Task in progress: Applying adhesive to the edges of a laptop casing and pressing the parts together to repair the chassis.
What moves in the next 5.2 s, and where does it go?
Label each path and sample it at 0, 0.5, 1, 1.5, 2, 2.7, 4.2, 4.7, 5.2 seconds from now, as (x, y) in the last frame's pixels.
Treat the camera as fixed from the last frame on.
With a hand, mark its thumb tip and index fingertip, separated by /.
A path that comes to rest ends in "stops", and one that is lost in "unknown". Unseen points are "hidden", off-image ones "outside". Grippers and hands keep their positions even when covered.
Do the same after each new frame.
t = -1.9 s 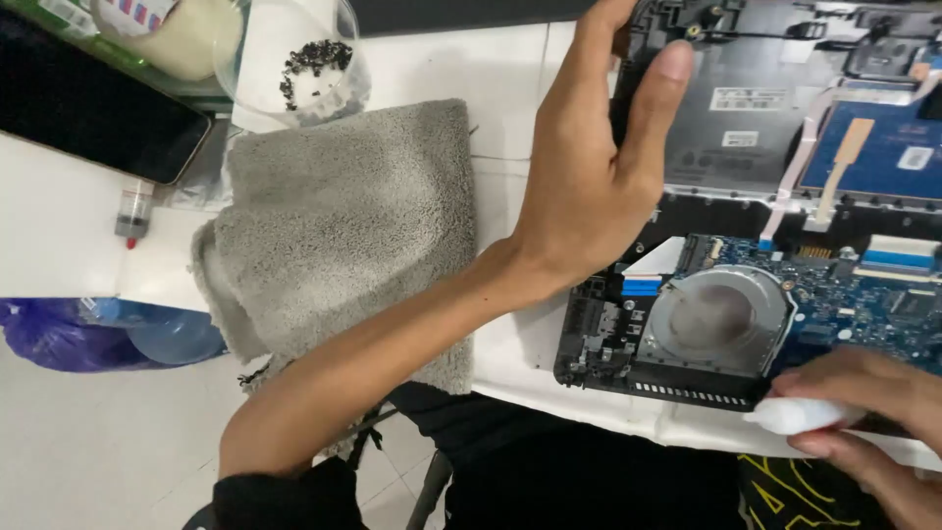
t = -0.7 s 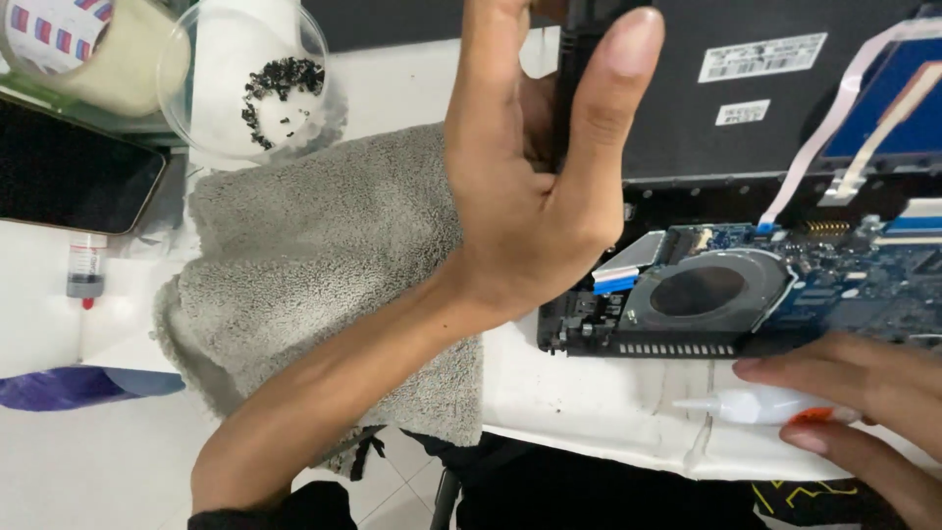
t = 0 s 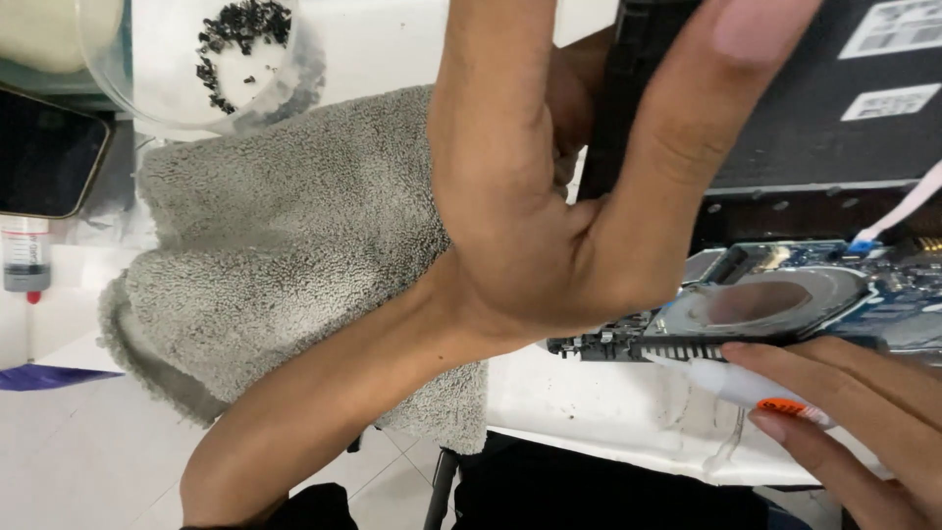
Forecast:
open black laptop chassis: (810, 206) (824, 212) (835, 216) (835, 211) (836, 214) (837, 216) (793, 203) (799, 200) (817, 194)
white glue bottle with orange label: (748, 387) (734, 377) (731, 379) (726, 378) (729, 379) (725, 378) (888, 466) (898, 460) (908, 453)
left hand: (467, 77)/(463, 50) (474, 130)/(467, 106) (477, 143)/(468, 119) (482, 150)/(472, 125) (483, 152)/(471, 127) (485, 150)/(471, 124) (501, 146)/(480, 118) (443, 174)/(417, 143) (484, 197)/(459, 170)
right hand: (769, 411)/(722, 339) (746, 401)/(710, 330) (750, 407)/(712, 336) (751, 411)/(711, 336) (754, 412)/(712, 340) (749, 418)/(706, 336) (848, 458)/(822, 420) unknown

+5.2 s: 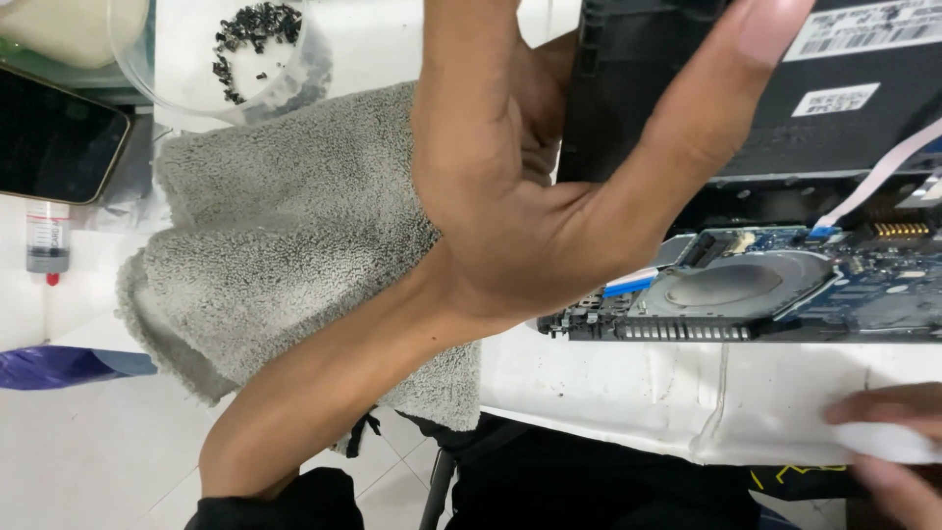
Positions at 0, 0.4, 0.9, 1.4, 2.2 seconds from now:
open black laptop chassis: (795, 191) (810, 206) (810, 215) (806, 205) (812, 209)
white glue bottle with orange label: (888, 442) (711, 408) (691, 389) (687, 381) (690, 378)
left hand: (481, 196)/(457, 170) (492, 164)/(467, 135) (485, 156)/(457, 128) (489, 164)/(459, 136) (491, 171)/(459, 143)
right hand: (827, 459)/(806, 414) (700, 418)/(695, 371) (684, 403)/(678, 351) (680, 395)/(675, 344) (682, 386)/(677, 333)

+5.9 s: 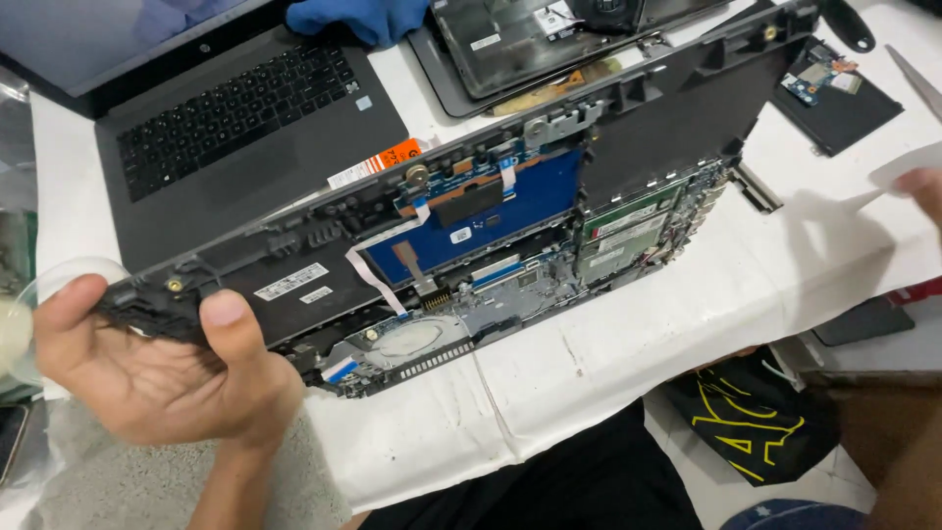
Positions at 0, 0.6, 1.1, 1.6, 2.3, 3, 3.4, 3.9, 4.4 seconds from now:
white glue bottle with orange label: (905, 168) (841, 158) (832, 165) (825, 170) (825, 170) (833, 166) (828, 167) (828, 162) (830, 159)
left hand: (207, 296)/(93, 279) (213, 290)/(101, 273) (215, 295)/(109, 277) (219, 282)/(109, 268) (214, 283)/(106, 263) (220, 285)/(111, 263) (223, 275)/(112, 253) (221, 274)/(109, 254) (227, 274)/(122, 256)
right hand: (893, 181)/(877, 183) (820, 175)/(875, 124) (818, 184)/(865, 170) unknown

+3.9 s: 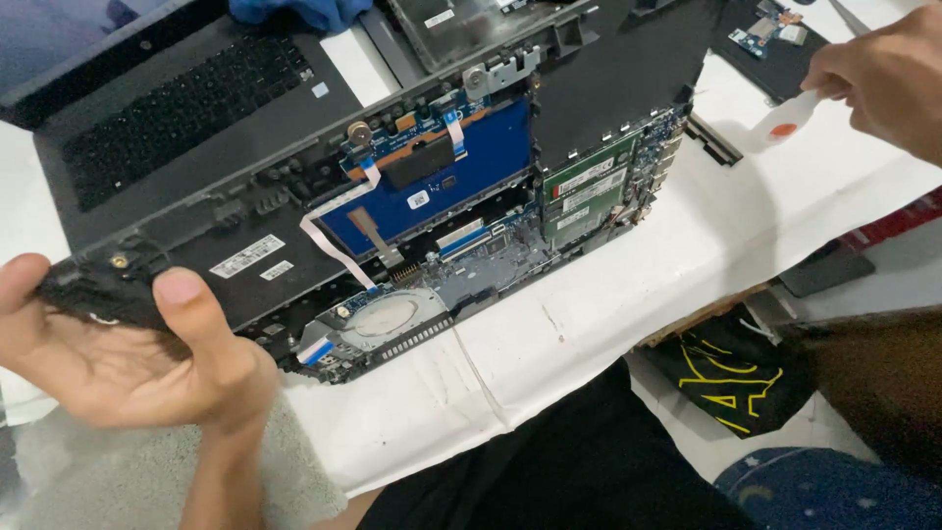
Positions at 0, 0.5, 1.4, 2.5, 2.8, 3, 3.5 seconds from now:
white glue bottle with orange label: (783, 121) (785, 118) (773, 121) (765, 105) (786, 105) (795, 103) hidden
left hand: (169, 275)/(39, 262) (174, 275)/(55, 263) (186, 281)/(64, 267) (178, 278)/(57, 265) (175, 276)/(62, 265) (175, 279)/(62, 266) (175, 284)/(58, 278)
right hand: (843, 99)/(816, 81) (840, 104)/(816, 84) (795, 102)/(805, 94) (760, 142)/(780, 122) (769, 140)/(765, 114) (781, 135)/(780, 104) outside

